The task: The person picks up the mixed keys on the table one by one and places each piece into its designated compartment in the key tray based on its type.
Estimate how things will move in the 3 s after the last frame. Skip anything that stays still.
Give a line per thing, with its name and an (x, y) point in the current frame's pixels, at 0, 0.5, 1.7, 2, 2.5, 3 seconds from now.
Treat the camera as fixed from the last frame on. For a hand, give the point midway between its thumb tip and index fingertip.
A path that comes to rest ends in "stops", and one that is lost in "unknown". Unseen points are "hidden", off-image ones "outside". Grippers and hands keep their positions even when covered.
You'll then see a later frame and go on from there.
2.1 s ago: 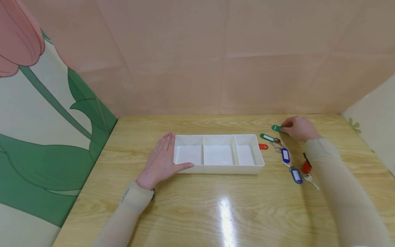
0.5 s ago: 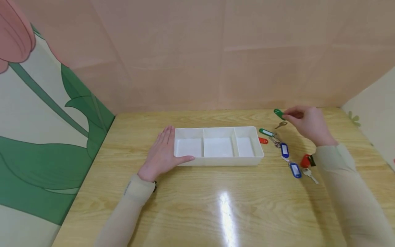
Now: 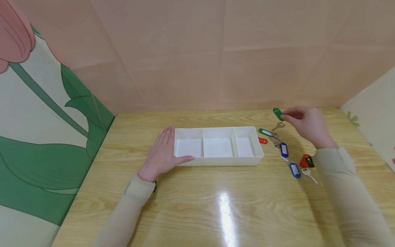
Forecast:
key with green tag: (280, 117) (277, 118) (271, 120) (270, 120) (267, 120) (263, 121)
right hand: (290, 116) (288, 117) (282, 119) (281, 119) (278, 120) (275, 120)

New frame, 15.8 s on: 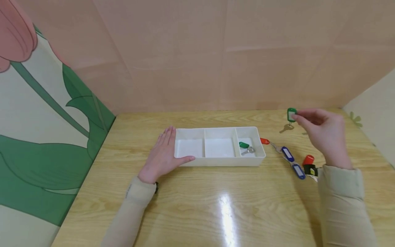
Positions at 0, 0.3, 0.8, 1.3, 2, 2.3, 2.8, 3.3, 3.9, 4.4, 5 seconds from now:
key with green tag: (291, 119) (290, 118) (289, 118) (286, 119) (277, 122) (272, 123) (268, 126) (262, 131) (255, 135) (252, 137) (250, 145)
right hand: (303, 116) (302, 115) (302, 114) (300, 115) (289, 119) (285, 121) (278, 122) (272, 126) (265, 130) (261, 133) (262, 129)

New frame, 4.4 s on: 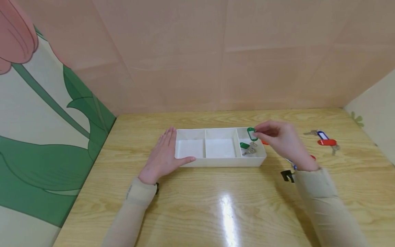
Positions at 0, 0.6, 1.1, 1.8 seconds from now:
key with green tag: (252, 137) (250, 145) stops
right hand: (261, 134) (263, 129) (269, 125) (275, 122)

